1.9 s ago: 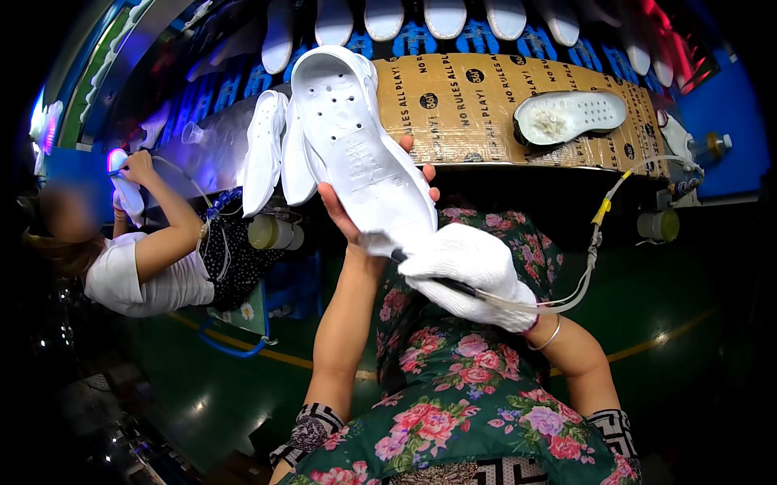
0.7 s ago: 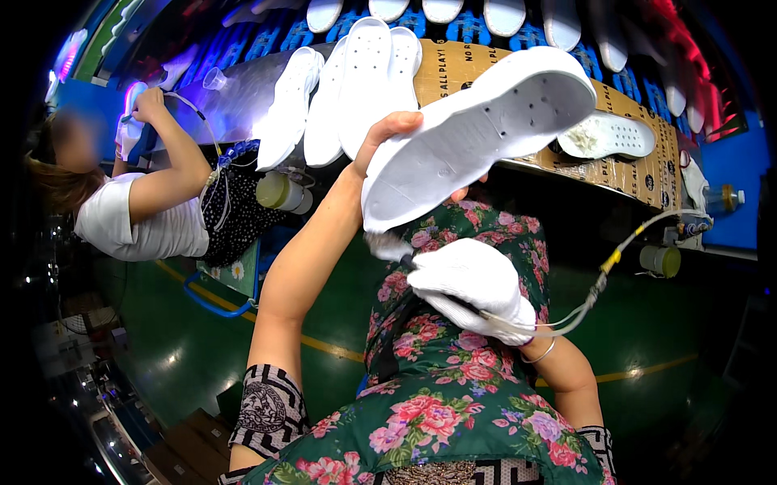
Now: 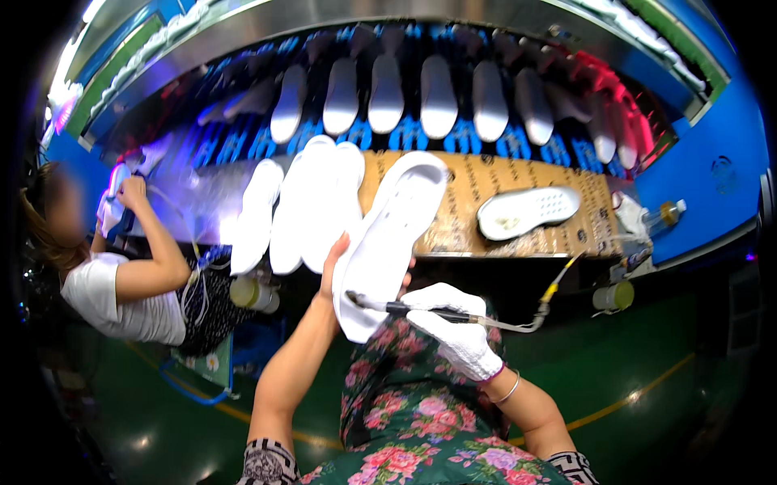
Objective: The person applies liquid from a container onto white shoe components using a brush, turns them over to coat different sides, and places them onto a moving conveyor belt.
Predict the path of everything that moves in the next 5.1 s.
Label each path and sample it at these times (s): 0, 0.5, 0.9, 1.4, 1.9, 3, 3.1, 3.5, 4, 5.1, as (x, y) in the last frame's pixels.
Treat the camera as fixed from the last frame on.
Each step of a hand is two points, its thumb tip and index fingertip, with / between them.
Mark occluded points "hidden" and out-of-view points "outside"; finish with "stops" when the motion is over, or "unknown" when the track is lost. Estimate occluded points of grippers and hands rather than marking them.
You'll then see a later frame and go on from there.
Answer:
glue brush with hose: (407, 309) (443, 279) (503, 262) (482, 263) (479, 262) (500, 172) (496, 169) (482, 191) (482, 184) (526, 205)
white shoe sole: (388, 242) (394, 242) outside outside stops
white shoe sole: (256, 216) (256, 216) (256, 216) (256, 216) (256, 216) (256, 216) (256, 216) (269, 217) (248, 198) outside
left hand: (339, 230)/(402, 235) (346, 234)/(406, 226) outside (487, 137)/(488, 123) (346, 289)/(356, 280) (264, 109)/(244, 89) (264, 163)/(244, 148) (289, 244)/(254, 211) (266, 209)/(244, 200) outside
right hand: (410, 317)/(410, 305) (452, 291)/(449, 272) (516, 265)/(515, 258) (495, 261)/(491, 255) (498, 260)/(491, 251) (519, 163)/(508, 164) (516, 160)/(506, 163) (502, 181)/(492, 182) (498, 175)/(488, 176) (549, 203)/(539, 198)

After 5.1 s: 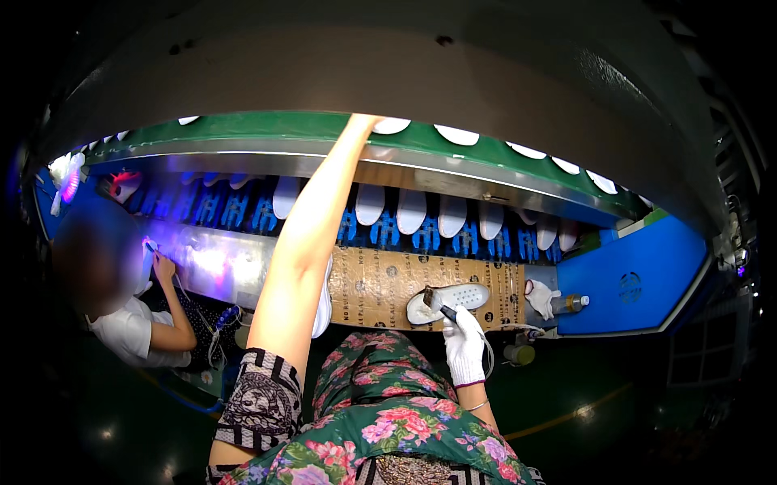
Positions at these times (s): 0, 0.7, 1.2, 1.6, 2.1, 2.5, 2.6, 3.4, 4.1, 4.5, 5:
glue brush with hose: (448, 312) (446, 310) (443, 300) (446, 304) (452, 303) (441, 296) (435, 295) (431, 305) (430, 300) (422, 295) (412, 297)
white shoe sole: (388, 125) (395, 110) stops
white shoe sole: hidden (306, 281) (293, 189) (345, 117) (330, 99) stops
white shoe sole: (286, 292) (286, 292) (286, 292) (286, 292) (286, 292) (289, 290) (277, 280) (275, 93) (250, 108) stops
white shoe sole: (322, 303) (322, 303) (322, 303) (322, 303) (322, 303) (322, 303) (322, 303) (322, 303) (314, 284) (308, 286) (213, 145)
left hand: (412, 96)/(394, 72) (322, 302)/(284, 279) (285, 196)/(269, 156) (357, 119)/(333, 94) (298, 180)/(283, 160) (290, 306)/(260, 287) (280, 290)/(273, 283) (313, 116)/(274, 93) (338, 289)/(300, 255) (327, 294)/(290, 272) (219, 125)/(218, 101)
right hand: (462, 314)/(459, 306) (459, 309)/(454, 302) (457, 299)/(452, 293) (460, 304)/(456, 297) (465, 303)/(460, 296) (452, 294)/(448, 288) (448, 293)/(444, 288) (445, 305)/(441, 298) (443, 298)/(439, 293) (435, 292)/(430, 288) (423, 293)/(418, 288)

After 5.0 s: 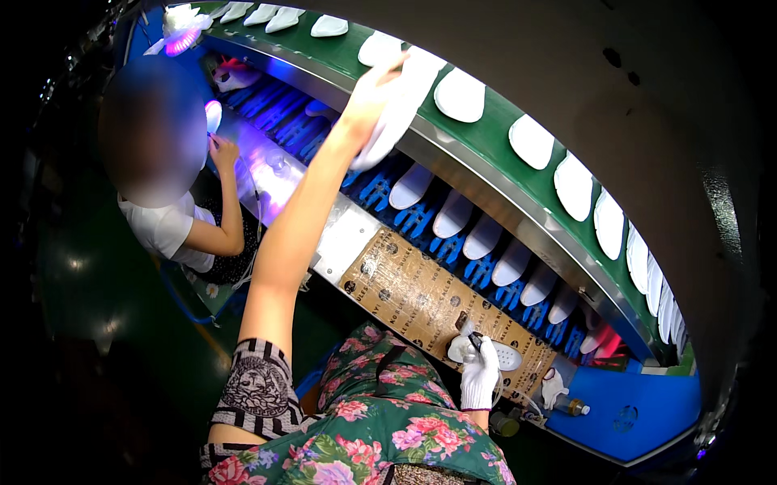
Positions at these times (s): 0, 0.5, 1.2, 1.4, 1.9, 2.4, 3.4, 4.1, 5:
glue brush with hose: (475, 341) (470, 343) (490, 360) (486, 353) (483, 349) (485, 353) (468, 343) (518, 358) (481, 357)
white shoe sole: (398, 107) (410, 76) (407, 68) (407, 62) (560, 179) stops
white shoe sole: (380, 48) (380, 48) (380, 48) (380, 48) (361, 40) (324, 46) (414, 360) (478, 361) (432, 353)
left hand: (407, 86)/(410, 57) (416, 107)/(402, 59) (415, 90)/(406, 50) (417, 79)/(405, 44) (366, 52)/(358, 54) (316, 63)/(317, 56) (401, 315)/(440, 351) (448, 324)/(498, 337) (409, 326)/(443, 317)
right hand: (488, 343)/(484, 335) (482, 347)/(481, 340) (501, 363)/(498, 357) (498, 354)/(493, 349) (495, 349)/(491, 346) (498, 354)/(494, 349) (478, 351)/(481, 341) (508, 374)/(527, 359) (475, 373)/(483, 365)

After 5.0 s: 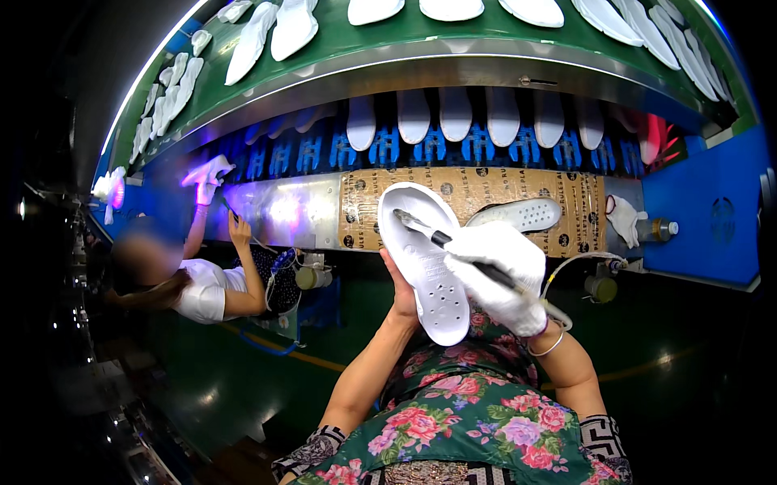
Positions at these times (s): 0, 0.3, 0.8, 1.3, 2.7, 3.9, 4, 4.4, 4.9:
glue brush with hose: (447, 242) (435, 253) (421, 271) (443, 279) (399, 316) (429, 270) (426, 276) (407, 265) (382, 262)
white shoe sole: (424, 263) (406, 252) (379, 225) (372, 219) (398, 229) (412, 258) (409, 257) (383, 248) (395, 233)
left hand: (375, 250)/(427, 218) (347, 245)/(418, 214) (323, 243)/(417, 207) (319, 242)/(404, 197) (351, 196)/(422, 205) (378, 252)/(407, 233) (353, 250)/(396, 228) (345, 266)/(393, 216) (374, 263)/(418, 226)
right hand: (455, 266)/(453, 251) (438, 282)/(437, 265) (431, 292)/(424, 278) (449, 299)/(447, 280) (411, 326)/(402, 317) (432, 280)/(427, 268) (431, 287)/(427, 273) (419, 282)/(413, 264) (401, 279)/(382, 257)

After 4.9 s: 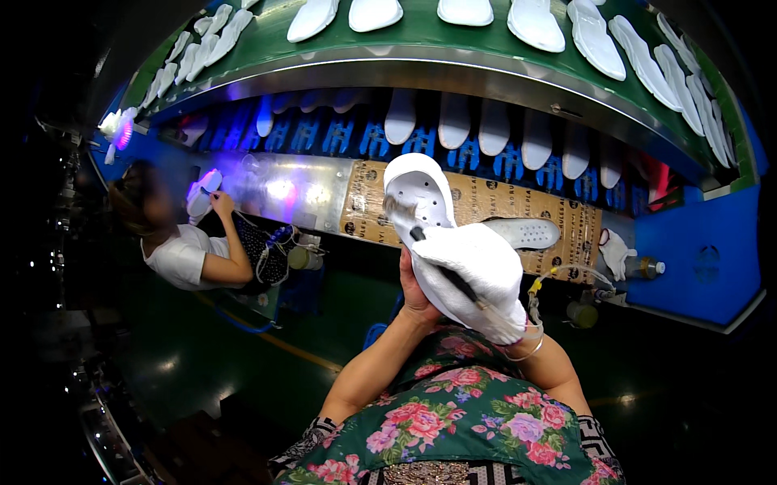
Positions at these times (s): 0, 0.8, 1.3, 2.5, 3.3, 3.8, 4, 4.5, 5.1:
glue brush with hose: (425, 245) (421, 242) (413, 254) (406, 302) (405, 285) (413, 282) (456, 221) (442, 261) (436, 284)
white shoe sole: (422, 224) (387, 211) (374, 199) (418, 180) (415, 182) (404, 184) (427, 205) (423, 218) (418, 203)
left hand: (399, 249)/(441, 223) (340, 230)/(402, 191) (329, 213)/(406, 183) (358, 165)/(444, 176) (352, 172)/(432, 166) (358, 172)/(428, 171) (387, 189)/(445, 192) (384, 206)/(440, 202) (374, 197)/(440, 195)
right hand: (438, 264)/(428, 239) (426, 260)/(424, 240) (421, 272)/(417, 257) (418, 317)/(414, 300) (414, 303)/(411, 288) (425, 289)/(423, 274) (465, 231)/(462, 214) (449, 276)/(449, 262) (437, 298)/(436, 284)

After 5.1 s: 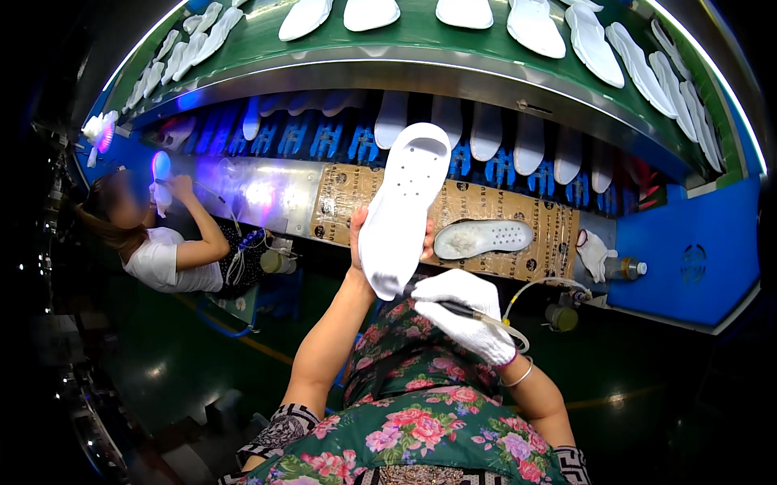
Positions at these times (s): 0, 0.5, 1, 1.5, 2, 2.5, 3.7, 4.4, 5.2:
glue brush with hose: (422, 295) (433, 305) (474, 238) (438, 221) (440, 226) (442, 225) (330, 226) (333, 231) (328, 221)
white shoe sole: (403, 211) (393, 208) (239, 184) (252, 30) stops
white shoe sole: (218, 34) (218, 34) (218, 34) (210, 44) (201, 56) (192, 68) (323, 245) (332, 241) (308, 216)
left hand: (357, 204)/(425, 202) (347, 204)/(415, 200) (207, 213)/(274, 167) (237, 71)/(280, 55) (284, 23)/(272, 15) (216, 84)/(211, 82) (308, 229)/(368, 231) (301, 226)/(371, 214) (259, 209)/(327, 189)
right hand: (425, 309)/(423, 295) (444, 306)/(438, 295) (489, 236)/(483, 229) (453, 217)/(448, 214) (453, 225)/(451, 220) (455, 217)/(449, 215) (343, 240)/(345, 224) (350, 248)/(343, 230) (332, 250)/(327, 231)

